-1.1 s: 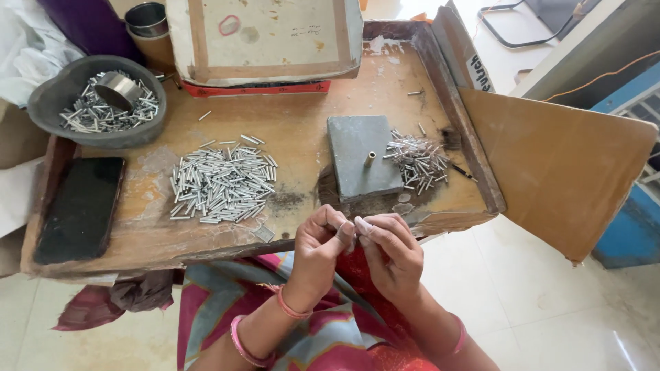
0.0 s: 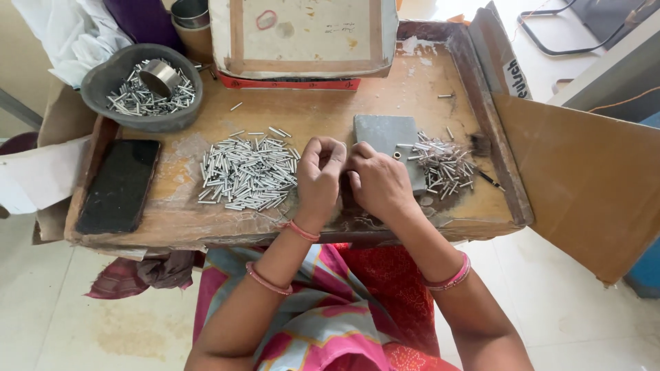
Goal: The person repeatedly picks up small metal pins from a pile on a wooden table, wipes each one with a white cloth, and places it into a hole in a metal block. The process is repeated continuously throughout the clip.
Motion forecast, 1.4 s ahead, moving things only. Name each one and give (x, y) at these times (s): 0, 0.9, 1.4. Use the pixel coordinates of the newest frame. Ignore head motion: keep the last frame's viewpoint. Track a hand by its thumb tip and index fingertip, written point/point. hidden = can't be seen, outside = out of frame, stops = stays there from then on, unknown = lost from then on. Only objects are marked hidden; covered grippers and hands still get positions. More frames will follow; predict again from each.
small metal pin: hidden (376, 209) (382, 223)
left hand: (338, 147)/(338, 149) (374, 220)/(382, 202) (373, 223)/(371, 221)
right hand: (352, 174)/(349, 167) (390, 207)/(387, 209) (372, 254)/(377, 233)

